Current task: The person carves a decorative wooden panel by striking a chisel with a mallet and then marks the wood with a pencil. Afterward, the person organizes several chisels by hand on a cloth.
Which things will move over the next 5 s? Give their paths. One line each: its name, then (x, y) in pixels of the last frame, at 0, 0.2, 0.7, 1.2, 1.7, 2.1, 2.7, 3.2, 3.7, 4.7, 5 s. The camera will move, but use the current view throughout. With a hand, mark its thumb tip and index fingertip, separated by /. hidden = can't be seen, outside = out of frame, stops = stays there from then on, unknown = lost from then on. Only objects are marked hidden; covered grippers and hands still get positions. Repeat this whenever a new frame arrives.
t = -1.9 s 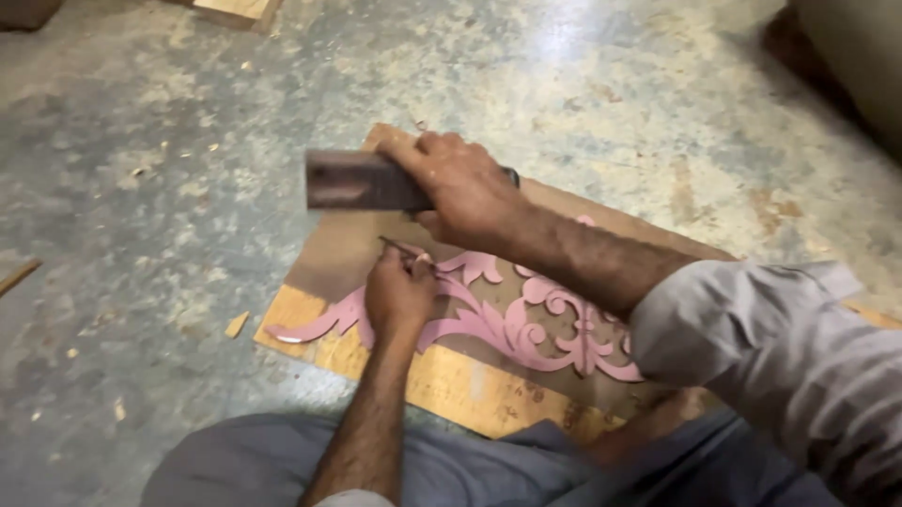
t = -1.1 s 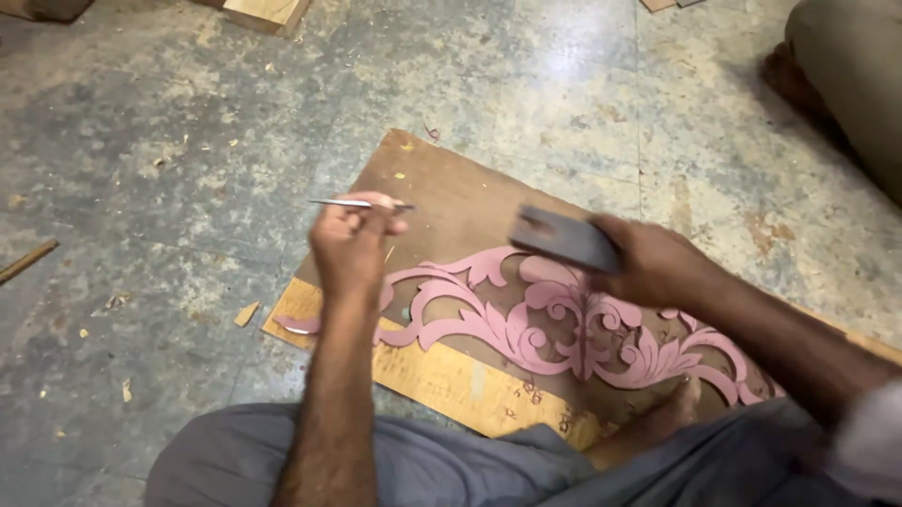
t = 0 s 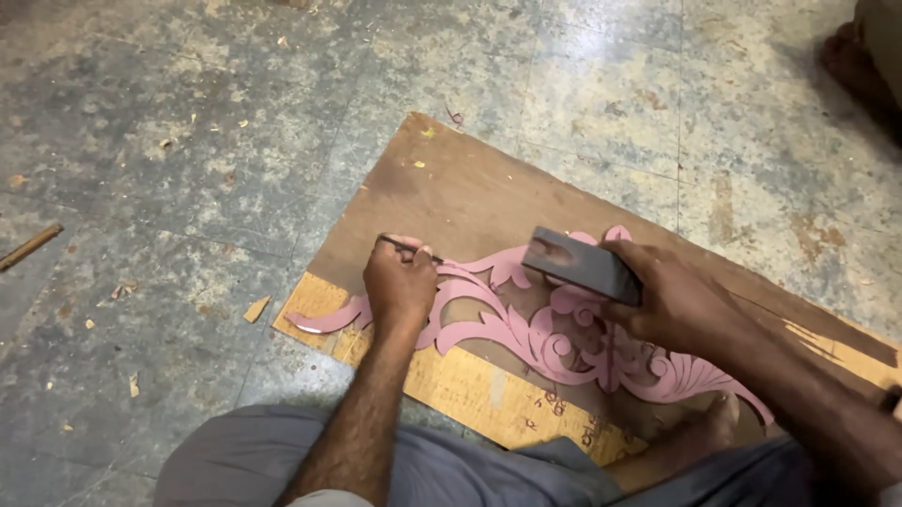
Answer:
dark wooden mallet: (613, 275) (573, 238) (419, 167) (410, 179) (419, 180) (445, 182) (419, 178) (422, 179) (436, 178) (472, 186) (520, 199)
thin metal chisel: (410, 248) (411, 252) (408, 248) (406, 251) (407, 249) (418, 252) (409, 247) (415, 246) (422, 247) (439, 254) (410, 230)
left hand: (427, 249)/(418, 247) (424, 252)/(417, 249) (422, 255)/(419, 250) (425, 253)/(422, 249) (427, 252)/(425, 248) (430, 253)/(425, 248) (430, 251)/(429, 248) (437, 250)/(434, 246) (443, 250)/(439, 247) (453, 254)/(449, 252) (429, 234)/(431, 233)
right hand: (598, 314)/(599, 250) (569, 273)/(552, 199) (443, 190)/(394, 152) (436, 199)/(390, 147) (449, 197)/(405, 149) (451, 198)/(406, 146) (453, 191)/(411, 141) (461, 193)/(420, 145) (466, 194)/(432, 145) (503, 198)/(458, 152) (528, 231)/(508, 170)

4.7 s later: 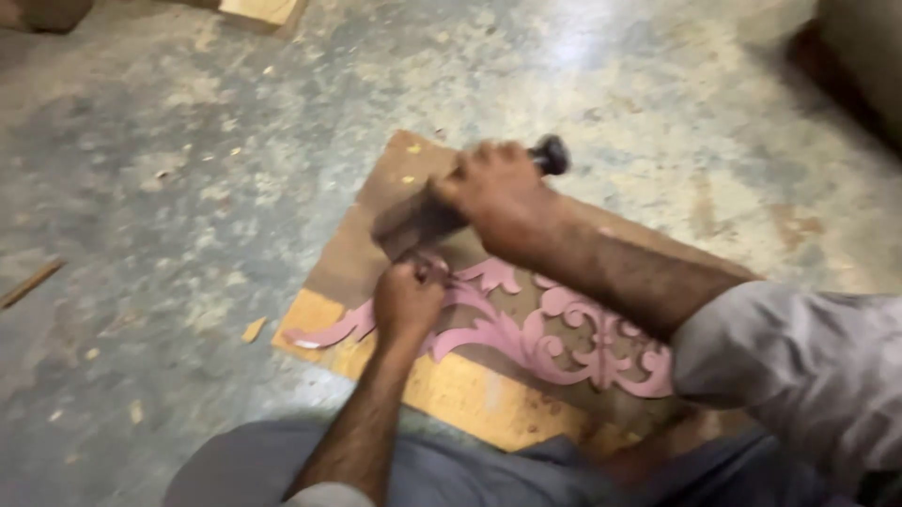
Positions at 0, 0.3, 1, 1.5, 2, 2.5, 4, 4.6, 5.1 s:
dark wooden mallet: (454, 201) (500, 212) (595, 302) (598, 299) (578, 306) (461, 244) (439, 235) (449, 227) (455, 225)
thin metal chisel: (427, 268) (397, 247) (287, 203) (177, 261) (377, 293) (380, 292) (396, 289) stops
left hand: (441, 267)/(437, 266) (416, 250)/(418, 248) (297, 195)/(306, 195) (222, 246)/(212, 240) (391, 300)/(388, 295) (395, 301)/(391, 297) (408, 310)/(406, 304) (407, 310)/(408, 307) (412, 313)/(414, 309)
right hand: (484, 211)/(438, 170) (509, 241)/(487, 185) (591, 344)/(598, 292) (597, 342)/(606, 288) (567, 347)/(584, 292) (472, 281)/(458, 211) (447, 253)/(416, 208) (453, 269)/(450, 204) (461, 266)/(458, 199)

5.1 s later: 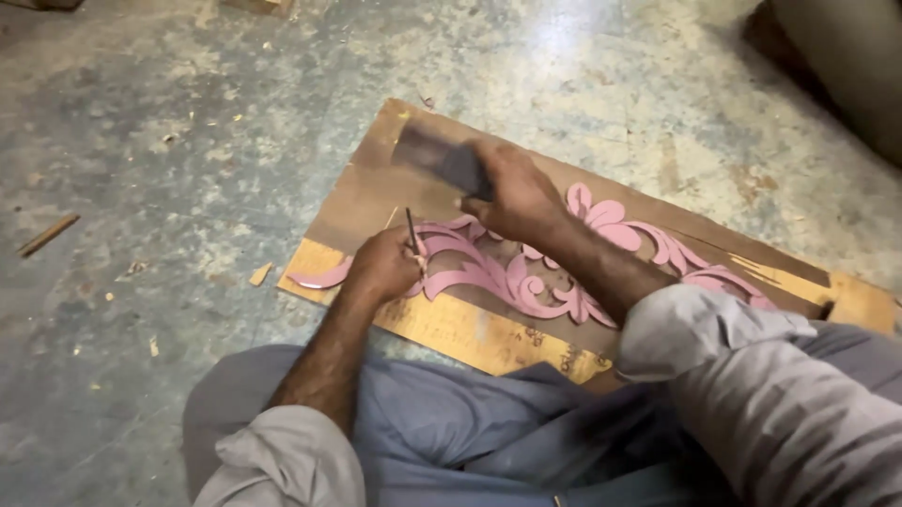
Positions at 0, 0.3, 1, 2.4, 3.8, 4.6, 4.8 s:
dark wooden mallet: (465, 169) (470, 164) (484, 179) (517, 229) (523, 223) (534, 213) (532, 202)
thin metal chisel: (413, 237) (416, 238) (421, 241) (451, 231) (460, 235) (453, 234) (450, 232)
left hand: (422, 259)/(423, 256) (421, 264)/(423, 251) (422, 266)/(426, 262) (440, 254)/(457, 250) (440, 253)/(455, 257) (441, 260)/(445, 256) (440, 260)/(445, 255)
right hand: (469, 208)/(468, 143) (464, 213)/(469, 158) (479, 214)/(491, 156) (498, 253)/(516, 234) (497, 243)/(529, 194) (507, 239)/(530, 194) (497, 229)/(518, 192)

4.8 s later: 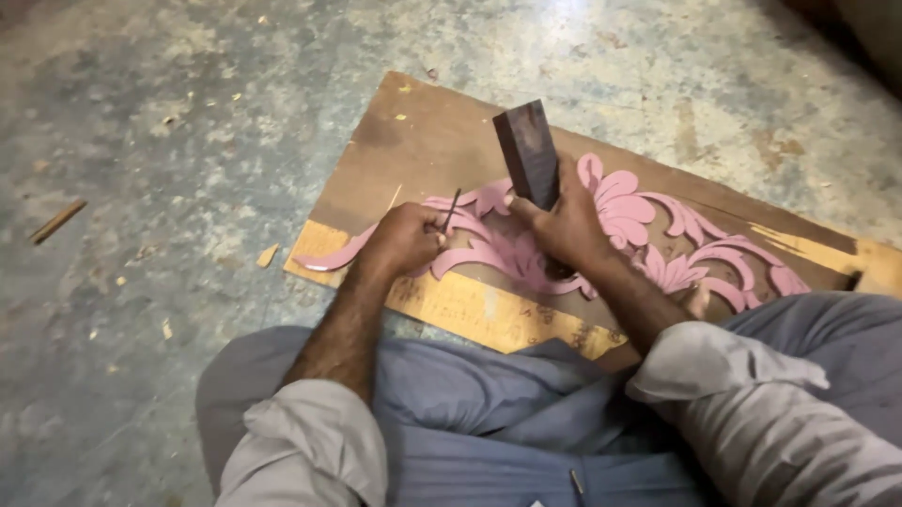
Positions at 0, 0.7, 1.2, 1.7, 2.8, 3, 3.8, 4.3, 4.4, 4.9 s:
dark wooden mallet: (537, 180) (507, 177) (509, 204) (497, 207) (409, 162) (418, 170) (398, 193) (387, 191) (385, 197) (426, 195)
thin metal chisel: (450, 213) (434, 220) (435, 239) (382, 237) (389, 236) (389, 241) (385, 254) (383, 251) (386, 259) (383, 234)
left hand: (440, 242)/(446, 237) (433, 246)/(436, 239) (430, 257)/(426, 257) (398, 245)/(389, 235) (408, 248)/(402, 240) (404, 251)/(399, 245) (396, 255)/(390, 253) (402, 256)/(391, 250) (403, 256)/(398, 260) (397, 233)/(391, 229)
right hand: (499, 210)/(522, 170) (500, 210)/(507, 146) (501, 234)/(500, 177) (499, 243)/(497, 182) (418, 182)/(377, 150) (426, 182)/(382, 151) (410, 213)/(370, 175) (396, 215)/(349, 175) (397, 210)/(357, 187) (440, 226)/(402, 160)

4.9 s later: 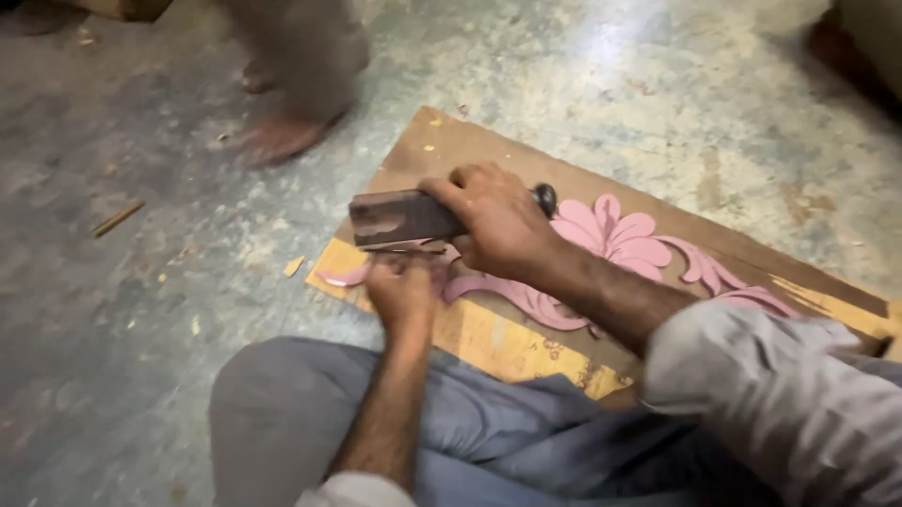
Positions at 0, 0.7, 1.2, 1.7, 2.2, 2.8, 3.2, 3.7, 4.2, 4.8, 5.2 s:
dark wooden mallet: (444, 214) (573, 252) (559, 257) (571, 259) (579, 270) (588, 226) stops
thin metal chisel: (406, 251) (249, 219) (350, 185) hidden hidden hidden hidden hidden hidden (679, 194) (594, 202)
left hand: (419, 251)/(414, 247) (269, 206)/(264, 201) (359, 191)/(357, 181) (405, 219)/(415, 214) (455, 284)/(451, 287) (583, 350)/(576, 341) (700, 321)/(684, 311) (644, 294)/(622, 284) (604, 271)/(587, 250) (679, 212)/(661, 192) (696, 229)/(670, 205)
right hand: (457, 245)/(426, 182) (553, 278)/(568, 236) (535, 281)/(555, 258) (566, 284)/(572, 251) (604, 303)/(621, 260) outside outside outside outside outside outside/(801, 494)

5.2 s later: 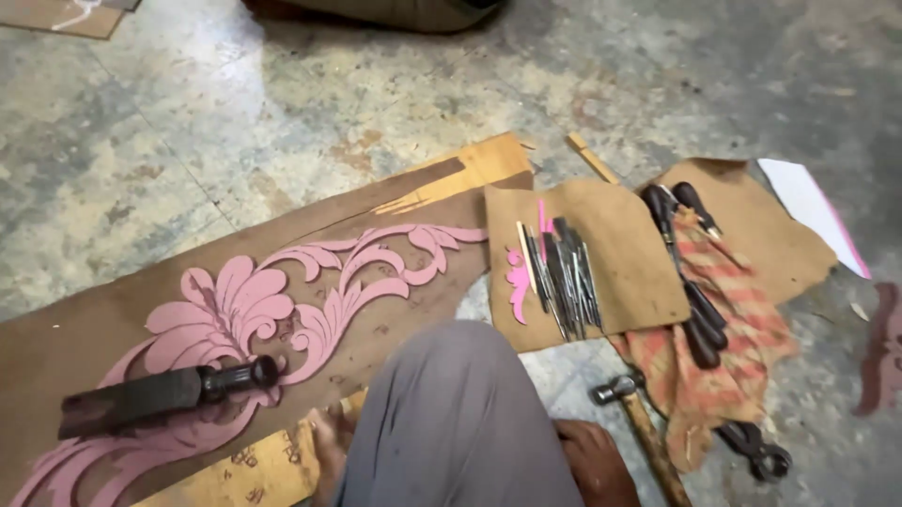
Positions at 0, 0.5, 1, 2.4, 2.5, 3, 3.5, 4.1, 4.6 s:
thin metal chisel: (200, 379) (122, 474) outside hidden hidden hidden outside outside outside
pale wooden pencil: (527, 256) (527, 256) (527, 256) (527, 256) (527, 256) (546, 246) outside outside outside
left hand: (310, 312)/(283, 302) (341, 400)/(362, 383) (352, 413)/(384, 391) (384, 407)/(406, 429) (391, 405)/(411, 427) outside outside outside outside
right hand: (563, 460)/(556, 435) (558, 451)/(556, 422) (538, 430)/(540, 406) (550, 336)/(565, 326) (557, 328)/(567, 324) (532, 289)/(536, 291) outside outside outside

